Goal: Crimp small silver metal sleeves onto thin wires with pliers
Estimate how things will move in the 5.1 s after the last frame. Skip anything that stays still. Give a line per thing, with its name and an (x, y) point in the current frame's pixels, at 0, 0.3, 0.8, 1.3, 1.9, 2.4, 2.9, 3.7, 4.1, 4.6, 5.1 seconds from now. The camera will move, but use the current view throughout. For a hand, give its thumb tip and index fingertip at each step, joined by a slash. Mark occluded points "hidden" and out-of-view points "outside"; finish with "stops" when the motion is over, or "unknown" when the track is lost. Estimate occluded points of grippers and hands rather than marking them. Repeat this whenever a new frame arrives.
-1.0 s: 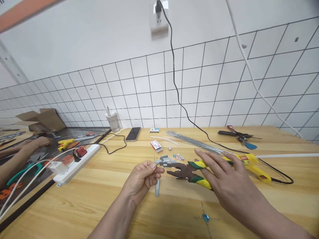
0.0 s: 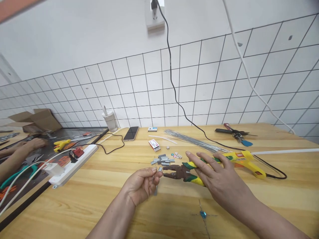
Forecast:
yellow and green pliers: (190, 173) (190, 173) (190, 173) (190, 173) (191, 174) (198, 184) (194, 173) (197, 192) (197, 171) (191, 173) (190, 172)
thin wire piece with silver sleeve: (159, 170) (159, 170) (159, 170) (158, 170) (156, 168) (157, 166) (154, 163) (155, 165) (151, 161) (152, 163) (154, 165)
left hand: (156, 170)/(155, 170) (156, 169)/(154, 170) (156, 170)/(156, 171) (157, 170)/(156, 170) (156, 166)/(154, 168) (156, 166)/(152, 171) (154, 162)/(150, 168) (153, 166)/(148, 171) (152, 160)/(148, 165) (153, 162)/(150, 166) (155, 163)/(153, 166)
right hand: (202, 172)/(194, 169) (204, 173)/(195, 170) (204, 173)/(195, 171) (202, 172)/(195, 171) (207, 175)/(197, 174) (223, 195)/(195, 189) (216, 181)/(197, 175) (225, 207)/(203, 214) (217, 184)/(196, 175) (208, 178)/(198, 175) (206, 177)/(198, 174)

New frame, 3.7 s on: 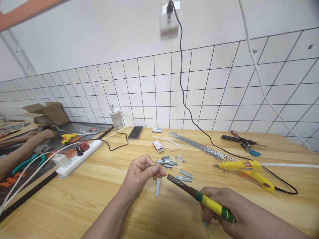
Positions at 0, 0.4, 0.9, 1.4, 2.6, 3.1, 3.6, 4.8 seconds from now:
yellow and green pliers: (200, 197) (201, 176) (195, 178) (194, 177) (212, 175) (207, 180) (211, 178) (209, 177)
thin wire piece with silver sleeve: (160, 166) (156, 162) (157, 163) (159, 166) (165, 167) (186, 178) stops
left hand: (159, 166)/(153, 171) (157, 161)/(153, 166) (158, 163)/(155, 166) (159, 164)/(157, 167) (166, 165)/(163, 171) (186, 177)/(183, 180) (186, 178)/(182, 174) (184, 176)/(181, 177)
right hand: (229, 215)/(206, 220) (222, 192)/(200, 179) (213, 184)/(202, 181) (210, 183)/(202, 179) (202, 185)/(197, 184) (197, 187)/(199, 194) (199, 185)/(200, 189) (196, 182)/(203, 193)

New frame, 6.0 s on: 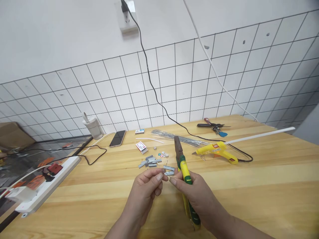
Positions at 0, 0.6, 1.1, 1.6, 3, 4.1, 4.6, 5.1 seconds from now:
yellow and green pliers: (184, 170) (183, 170) (182, 172) (185, 170) (186, 172) (188, 164) (189, 161) (192, 169)
thin wire piece with silver sleeve: (164, 173) (166, 178) (163, 175) (171, 191) (170, 182) (160, 173) (152, 171) (154, 178)
left hand: (163, 174)/(164, 172) (166, 178)/(165, 181) (162, 173)/(161, 181) (173, 190)/(171, 198) (172, 182)/(169, 184) (160, 173)/(158, 179) (152, 171)/(150, 176) (153, 177)/(151, 184)
right hand: (171, 177)/(178, 184) (173, 179)/(178, 184) (170, 178)/(171, 182) (173, 175)/(176, 182) (172, 177)/(175, 182) (186, 173)/(176, 169) (203, 165)/(188, 162) (201, 170)/(190, 171)

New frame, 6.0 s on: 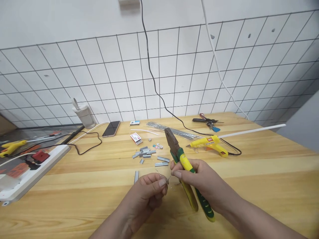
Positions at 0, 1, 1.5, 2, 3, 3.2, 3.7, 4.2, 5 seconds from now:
yellow and green pliers: (183, 164) (182, 167) (183, 165) (181, 168) (191, 162) (200, 167) stops
thin wire piece with silver sleeve: (167, 181) (167, 179) (169, 181) (169, 183) (163, 176) (169, 181) (171, 187) stops
left hand: (167, 180)/(162, 190) (166, 180)/(165, 185) (167, 181)/(167, 186) (169, 183)/(167, 189) (164, 175)/(162, 177) (168, 180)/(167, 184) (173, 187)/(168, 195) (172, 187)/(165, 198) (172, 185)/(170, 192)
right hand: (175, 171)/(176, 177) (172, 174)/(172, 179) (175, 173)/(174, 178) (173, 178)/(173, 182) (193, 167)/(196, 171) (179, 170)/(173, 169) (176, 180)/(178, 187) (172, 179)/(174, 184) (172, 175)/(176, 179)

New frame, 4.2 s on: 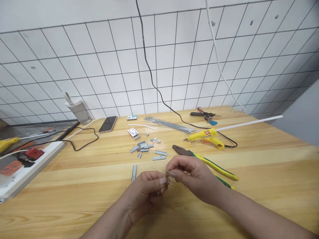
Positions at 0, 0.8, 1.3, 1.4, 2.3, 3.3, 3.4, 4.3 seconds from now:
left hand: (168, 180)/(162, 191) (168, 178)/(167, 185) (165, 174)/(169, 182) (164, 173)/(167, 184) (165, 172)/(161, 181) (163, 180)/(162, 193) (164, 181)/(162, 191) (165, 182)/(162, 187)
right hand: (169, 172)/(170, 177) (168, 168)/(172, 172) (169, 165)/(173, 171) (169, 166)/(172, 172) (170, 170)/(173, 176) (166, 172)/(170, 176) (165, 171)/(168, 175) (174, 181)/(167, 184)

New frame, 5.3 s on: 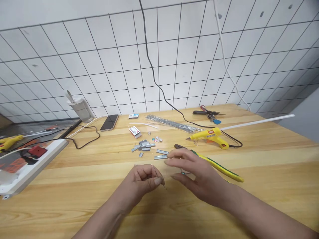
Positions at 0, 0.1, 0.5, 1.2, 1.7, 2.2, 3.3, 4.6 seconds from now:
yellow and green pliers: (200, 158) (200, 158) (200, 158) (200, 158) (195, 159) (197, 144) (170, 148) (166, 157)
thin wire piece with silver sleeve: (163, 182) (164, 183) (166, 186) (165, 178) (149, 160) (144, 159) (142, 147) (143, 147)
left hand: (164, 180)/(160, 185) (165, 182)/(160, 187) (168, 184)/(163, 192) (163, 176)/(160, 186) (148, 160)/(148, 163) (142, 158)/(141, 163) (140, 145)/(140, 152) (144, 148)/(143, 155)
right hand: (177, 174)/(166, 165) (176, 177)/(166, 171) (176, 183)/(172, 187) (170, 175)/(173, 179) (207, 172)/(193, 155) (200, 156)/(187, 146) (190, 163)/(169, 137) (181, 168)/(164, 151)

